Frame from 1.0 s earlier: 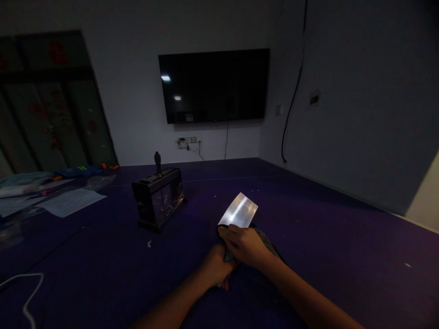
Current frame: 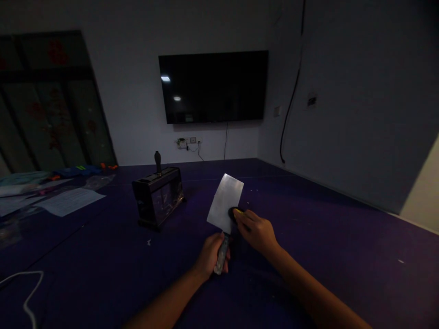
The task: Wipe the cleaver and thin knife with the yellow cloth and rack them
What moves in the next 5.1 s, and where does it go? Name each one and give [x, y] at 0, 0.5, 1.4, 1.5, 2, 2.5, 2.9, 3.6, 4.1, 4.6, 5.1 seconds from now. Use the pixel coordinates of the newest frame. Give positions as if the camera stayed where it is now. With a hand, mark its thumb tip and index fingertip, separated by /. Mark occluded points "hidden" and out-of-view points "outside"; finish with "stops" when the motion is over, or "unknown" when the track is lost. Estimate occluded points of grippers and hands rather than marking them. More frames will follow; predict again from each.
steel cleaver with patterned handle: [224, 214] [212, 202] [228, 210] [227, 211] [225, 214] [221, 216] [221, 217] [216, 215] [229, 221] [236, 227] [226, 221]
yellow and dark grey cloth: [237, 217] [252, 227] [254, 242] [254, 243] [252, 243] [239, 212] [236, 216] [233, 222] [245, 209] [259, 203] [238, 218]
left hand: [224, 232]/[231, 243] [215, 225]/[208, 226] [222, 229]/[214, 230] [224, 229]/[219, 233] [228, 233]/[225, 244] [226, 236]/[219, 246] [226, 237]/[219, 246] [223, 236]/[215, 247] [231, 249]/[222, 250] [232, 256]/[224, 252] [227, 249]/[222, 249]
right hand: [240, 222]/[232, 213] [248, 209]/[239, 210] [238, 217]/[241, 221] [238, 217]/[242, 220] [237, 218]/[240, 219] [243, 218]/[233, 211] [241, 222]/[229, 216] [238, 227]/[226, 224] [252, 214]/[240, 206] [261, 205]/[254, 197] [244, 221]/[232, 217]

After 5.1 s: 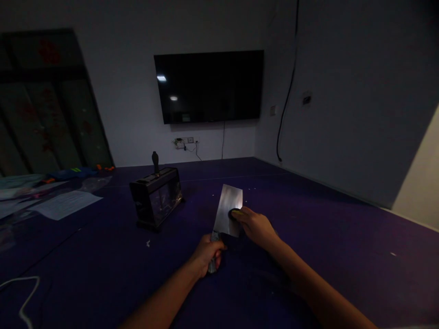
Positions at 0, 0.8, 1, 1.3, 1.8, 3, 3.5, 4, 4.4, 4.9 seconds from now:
steel cleaver with patterned handle: [225, 220] [224, 219] [229, 222] [236, 228] [235, 226] [238, 232] [233, 227] [230, 218] [235, 230] [241, 235]
yellow and dark grey cloth: [236, 217] [231, 223] [238, 213] [253, 203] [245, 208] [254, 204] [238, 214] [227, 229] [237, 214] [256, 203]
left hand: [226, 247]/[221, 248] [224, 247]/[220, 248] [226, 251]/[221, 249] [229, 257]/[224, 254] [229, 253]/[224, 253] [231, 260]/[227, 256] [229, 255]/[224, 254] [226, 250]/[221, 252] [231, 258]/[227, 256] [232, 263]/[229, 259]
right hand: [242, 220]/[231, 216] [237, 227]/[224, 223] [243, 217]/[232, 213] [256, 206]/[248, 200] [249, 211]/[240, 207] [257, 207]/[249, 200] [243, 217]/[233, 213] [231, 236]/[218, 232] [240, 218]/[231, 213] [258, 204]/[252, 198]

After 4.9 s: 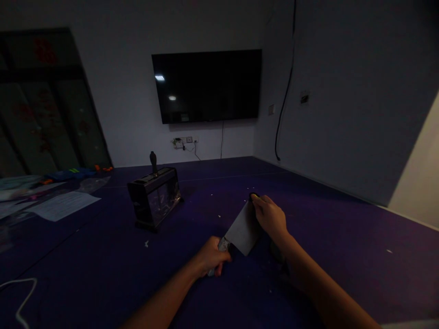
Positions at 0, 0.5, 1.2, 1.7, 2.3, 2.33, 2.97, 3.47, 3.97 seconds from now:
steel cleaver with patterned handle: [239, 234] [236, 228] [220, 218] [211, 215] [188, 156] [185, 152] [142, 148] [140, 157] hidden
yellow and dark grey cloth: [254, 202] [256, 202] [237, 212] [229, 221] [235, 213] [234, 213] [231, 216] stops
left hand: [230, 262]/[227, 259] [228, 255]/[225, 252] [220, 243]/[216, 243] [215, 236]/[210, 243] [180, 177]/[169, 168] [175, 172]/[164, 159] [127, 142]/[123, 138] [123, 153]/[127, 148] unknown
right hand: [256, 203]/[251, 197] [258, 203]/[253, 198] [241, 218]/[232, 212] [232, 226]/[221, 222] [238, 221]/[228, 214] [237, 221]/[228, 214] [235, 222]/[225, 216] stops

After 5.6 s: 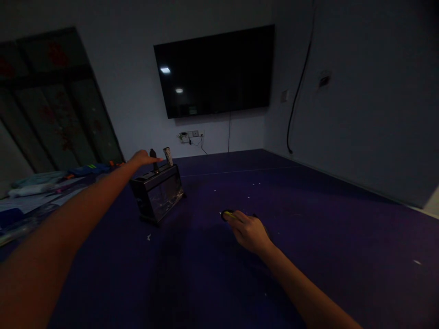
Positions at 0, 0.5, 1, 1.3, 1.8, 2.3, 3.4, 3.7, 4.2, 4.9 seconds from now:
yellow and dark grey cloth: [228, 216] [229, 216] [235, 210] [245, 227] [247, 242] [247, 240] [237, 247] stops
thin knife with black handle: [154, 161] [147, 147] [171, 134] [219, 214] [228, 223] [231, 214] [224, 219] [224, 219] [224, 219] [227, 217]
left hand: [163, 161]/[151, 158] [151, 139]/[147, 144] [189, 138]/[186, 128] [226, 244]/[232, 240] [235, 266]/[240, 261] [229, 245]/[232, 240] [223, 249]/[222, 254] [224, 247]/[225, 252] [222, 250]/[219, 256] [226, 246]/[225, 251]
right hand: [233, 224]/[222, 217] [233, 224]/[223, 217] [236, 215]/[230, 208] [239, 206]/[235, 213] [233, 218]/[232, 230] [233, 212]/[233, 217] [223, 228]/[221, 229] stops

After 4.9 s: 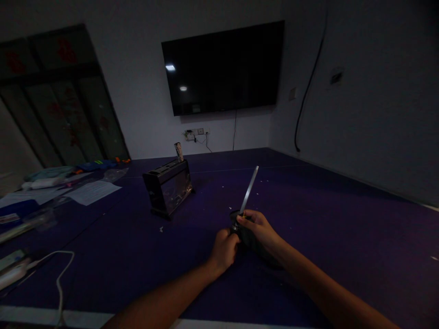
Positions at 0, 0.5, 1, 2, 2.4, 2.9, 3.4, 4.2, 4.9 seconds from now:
yellow and dark grey cloth: [254, 239] [256, 241] [256, 240] [262, 240] [262, 240] [262, 239] [263, 238] [263, 237] [266, 234]
thin knife with black handle: [243, 209] [243, 210] [245, 209] [247, 210] [247, 211] [248, 210] [248, 213] [248, 215] [251, 216]
right hand: [237, 218]/[235, 221] [240, 218]/[238, 221] [239, 216]/[240, 219] [244, 210]/[244, 212] [245, 210]/[244, 212] [246, 208]/[245, 211] [248, 207]/[248, 210] [251, 204]/[252, 208] [257, 200]/[258, 202]

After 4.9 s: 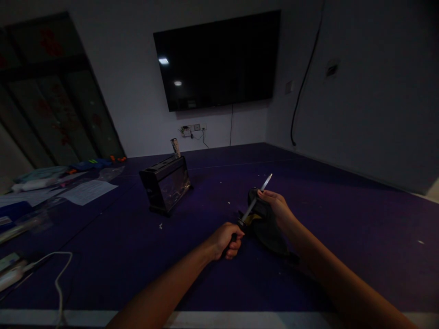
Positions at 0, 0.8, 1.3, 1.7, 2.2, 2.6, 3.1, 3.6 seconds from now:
yellow and dark grey cloth: [265, 226] [273, 221] stops
thin knife with black handle: [250, 209] [253, 214] [253, 215] [252, 217] [252, 218] [252, 219] [250, 216] [256, 225]
left hand: [242, 235]/[238, 238] [242, 240]/[236, 244] [242, 242]/[236, 248] [242, 243]/[238, 247] [242, 244]/[238, 248] [241, 242]/[235, 246] [236, 238]/[233, 242] [247, 248]/[242, 251]
right hand: [256, 193]/[257, 195] [267, 189]/[269, 190] [269, 189]/[271, 190] [276, 185]/[271, 190] [276, 185]/[276, 189] stops

